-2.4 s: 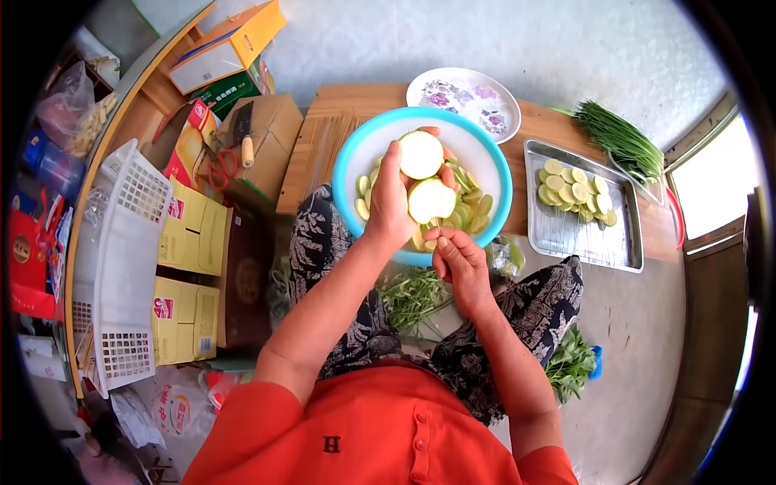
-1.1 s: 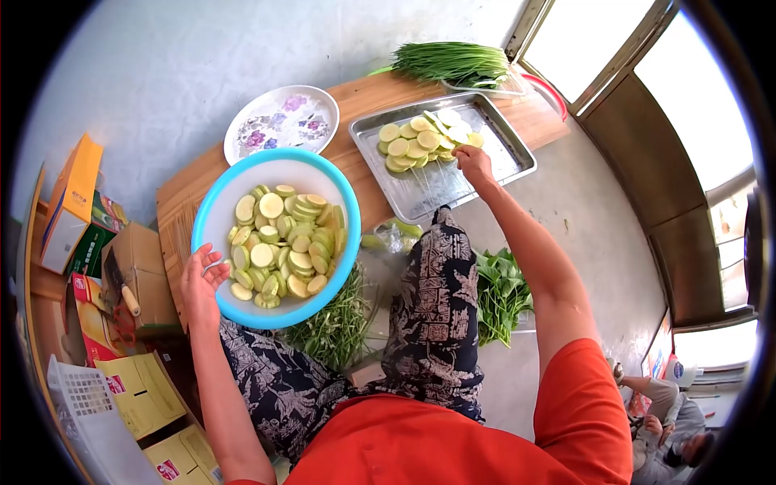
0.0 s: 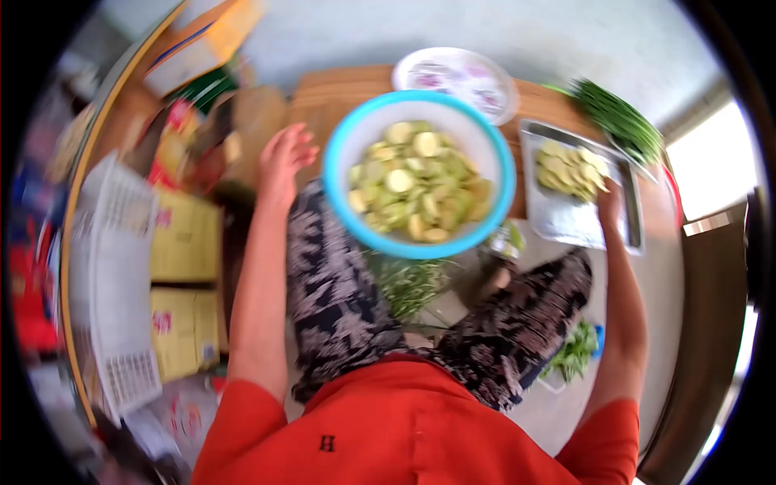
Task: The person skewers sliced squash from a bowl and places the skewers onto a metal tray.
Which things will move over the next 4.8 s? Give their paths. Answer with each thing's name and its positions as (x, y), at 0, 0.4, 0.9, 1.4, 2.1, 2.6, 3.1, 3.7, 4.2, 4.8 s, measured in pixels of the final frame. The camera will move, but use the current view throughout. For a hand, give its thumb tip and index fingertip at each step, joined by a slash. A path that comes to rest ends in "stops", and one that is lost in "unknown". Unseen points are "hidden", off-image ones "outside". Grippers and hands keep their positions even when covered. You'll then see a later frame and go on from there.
thin bamboo skewer: hidden hidden hidden (298, 155) (302, 152) (486, 212) (507, 196) (455, 232) (449, 228) (444, 227)
round squash slice: hidden hidden hidden hidden hidden hidden (418, 135) (382, 119) stops
left hand: (290, 131)/(301, 127) (255, 108)/(261, 109) (298, 174)/(296, 175) (304, 182)/(297, 178) (301, 160)/(303, 159) (437, 184)/(437, 179) (425, 146)/(436, 137) (363, 112)/(392, 115) stops
right hand: (599, 187)/(603, 177) (561, 162)/(563, 147) (506, 185)/(505, 169) (504, 188)/(501, 172) (486, 183)/(480, 175) (504, 185)/(490, 178) (511, 190)/(498, 182) (451, 215)/(429, 208) (441, 212)/(422, 206) (439, 214)/(419, 208)

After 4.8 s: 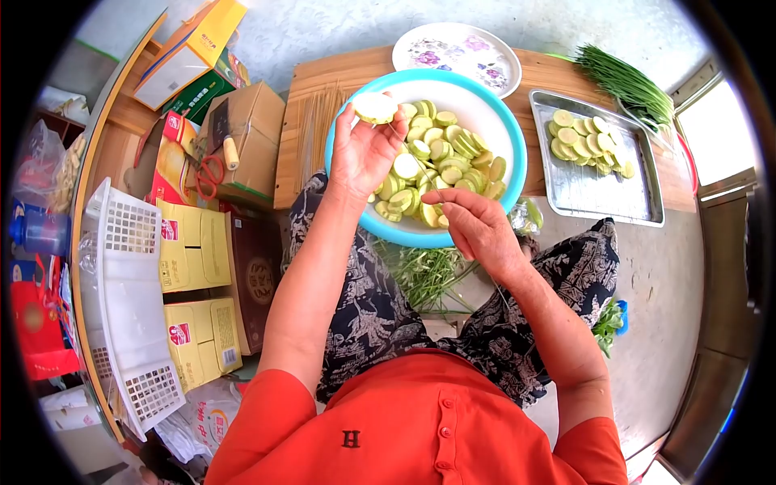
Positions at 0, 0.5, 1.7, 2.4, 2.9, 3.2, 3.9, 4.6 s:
thin bamboo skewer: (455, 218) (450, 213) (430, 178) (512, 185) (564, 193) (564, 189) (530, 190) (461, 248)
round squash slice: (375, 108) (392, 117) (406, 134) (503, 119) (569, 117) (568, 118) (520, 130) (430, 198)
round squash slice: hidden hidden hidden hidden hidden (450, 140) (420, 137) (383, 158)
left hand: (349, 103)/(388, 98) (366, 107)/(404, 104) (369, 116)/(421, 107) (432, 152)/(433, 148) (468, 137)/(468, 135) (477, 155)/(467, 128) (428, 144)/(421, 129) (379, 169)/(388, 144)
right hand: (447, 205)/(425, 200) (445, 196)/(424, 193) (430, 180)/(417, 178) unknown

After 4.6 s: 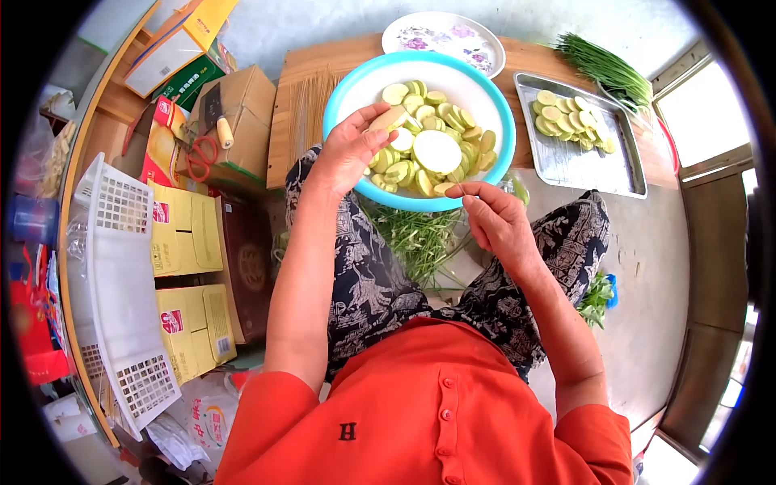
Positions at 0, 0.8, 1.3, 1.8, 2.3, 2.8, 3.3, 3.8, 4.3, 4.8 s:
thin bamboo skewer: (467, 198) (433, 211) (428, 208) (425, 207) (411, 204) (404, 191) (391, 196) (392, 188) (394, 187) (395, 180)
round squash slice: (436, 152) (404, 173) (399, 170) (394, 170) (382, 168) (372, 153) (351, 156) (353, 150) (361, 150) (371, 152)
round squash slice: (388, 120) (356, 110) (353, 110) (350, 111) (346, 113) (353, 117) (329, 122) (330, 118) (339, 116) (351, 118)
left hand: (386, 127)/(391, 109) (329, 104)/(368, 95) (326, 105)/(364, 96) (325, 104)/(366, 92) (320, 107)/(357, 93) (333, 108)/(374, 98) (319, 116)/(359, 98) (309, 115)/(353, 96) (347, 115)/(367, 106) (358, 116)/(380, 108)
right hand: (469, 198)/(452, 197) (439, 220)/(423, 217) (434, 217)/(418, 216) (432, 219)/(417, 217) (418, 219)/(404, 217) (407, 202)/(394, 198) (399, 209)/(387, 205) (398, 202)/(391, 196) (399, 203)/(392, 195) (396, 193)/(390, 187)

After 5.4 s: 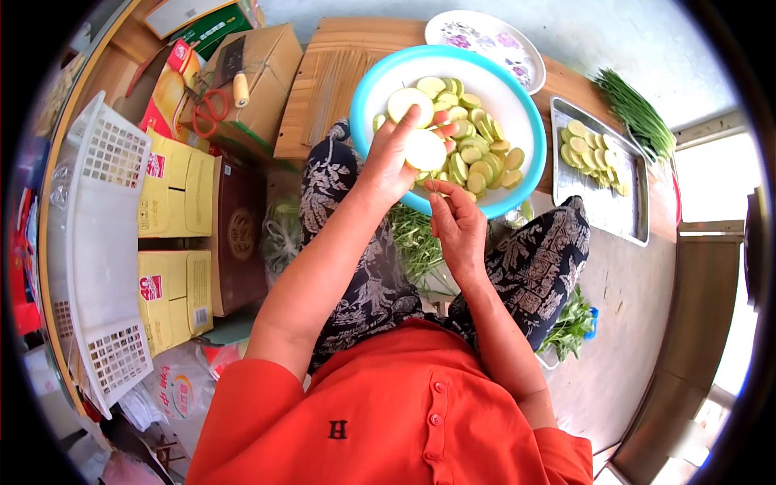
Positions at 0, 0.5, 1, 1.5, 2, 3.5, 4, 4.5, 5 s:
thin bamboo skewer: (432, 187) (532, 180) (615, 177) (612, 168) hidden hidden hidden hidden hidden
round squash slice: (423, 150) (520, 138) (616, 162) stops
round squash slice: (410, 108) (505, 95) (615, 146) stops
thin bamboo skewer: hidden hidden hidden hidden hidden (372, 118) (552, 184) (554, 191) (524, 274)
left hand: (410, 103)/(430, 101) (429, 113)/(446, 115) (441, 128)/(449, 131) (351, 40)/(363, 40) (307, 109)/(310, 112) (378, 123)/(383, 118) (406, 126)/(398, 114) (424, 134)/(408, 120) (402, 131)/(409, 111)
right hand: (433, 199)/(430, 188) (537, 198)/(533, 184) (604, 168)/(601, 171) (605, 179)/(606, 176) (555, 164)/(552, 151) (523, 164)/(510, 158) (562, 173)/(544, 161) (551, 191)/(539, 180) (529, 242)/(515, 230)

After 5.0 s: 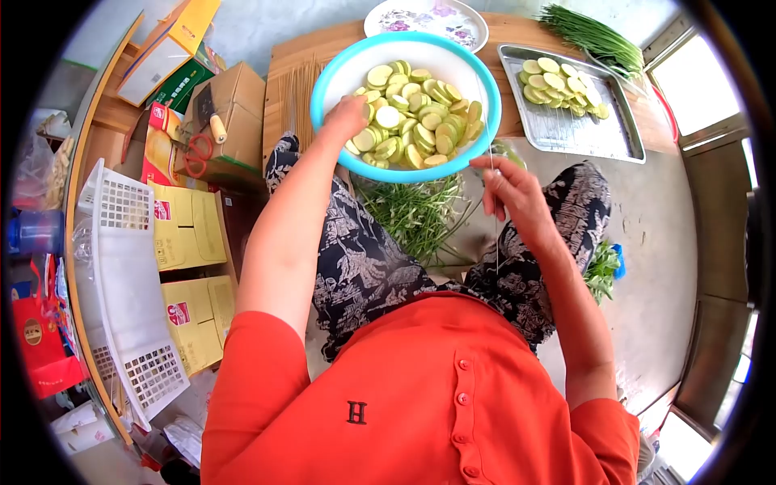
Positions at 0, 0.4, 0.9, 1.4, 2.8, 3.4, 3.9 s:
thin bamboo skewer: (495, 206) (474, 212) (436, 206) (430, 198) (421, 188) (411, 159) (419, 156)
round squash slice: (360, 112) (370, 85) (344, 92) (349, 90) (361, 92) (384, 103) (395, 103)
left hand: (363, 120)/(365, 101) (364, 82)/(373, 81) (322, 91)/(353, 85) (325, 91)/(355, 81) (339, 92)/(367, 80) (352, 92)/(393, 83) (361, 91)/(407, 87)
right hand: (488, 173)/(473, 167) (464, 193)/(448, 184) (420, 189)/(401, 177) (414, 179)/(396, 171) (412, 167)/(391, 162) (406, 145)/(389, 140) (418, 152)/(402, 151)

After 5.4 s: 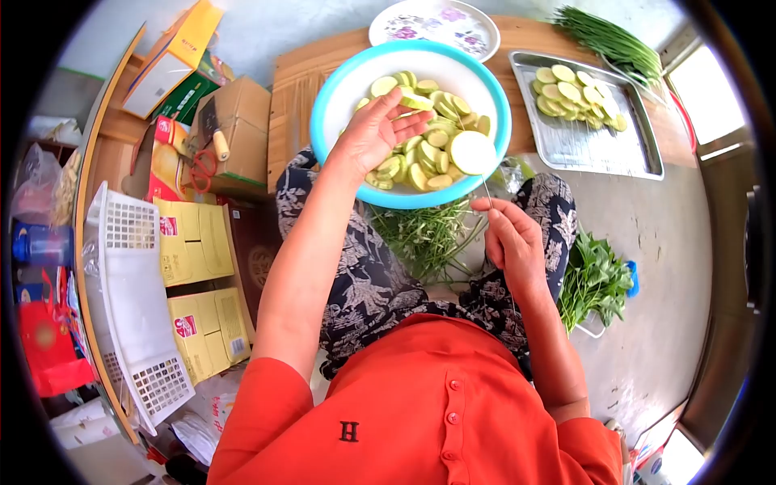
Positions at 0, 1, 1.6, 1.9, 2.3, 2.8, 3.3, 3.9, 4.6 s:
thin bamboo skewer: (493, 210) (410, 206) (408, 209) (406, 206) (405, 198) (400, 205) (401, 196) (407, 202) (454, 177)
round squash slice: (473, 153) (376, 156) (373, 155) (372, 153) (373, 144) (375, 154) (383, 160) (383, 159) (433, 134)
round squash slice: (415, 101) (348, 102) (347, 103) (351, 106) (357, 108) (356, 120) (362, 123) (363, 126) (414, 101)
left hand: (395, 87)/(414, 93) (314, 100)/(357, 91) (314, 102)/(353, 88) (314, 104)/(354, 88) (326, 105)/(367, 91) (335, 109)/(373, 102) (338, 111)/(374, 106) (341, 116)/(376, 103) (354, 119)/(383, 114)
right hand: (495, 211)/(475, 207) (414, 214)/(396, 215) (410, 211)/(391, 214) (409, 210)/(389, 213) (407, 200)/(387, 202) (403, 209)/(387, 210) (402, 193)/(384, 193) (409, 209)/(400, 205) (460, 183)/(448, 181)

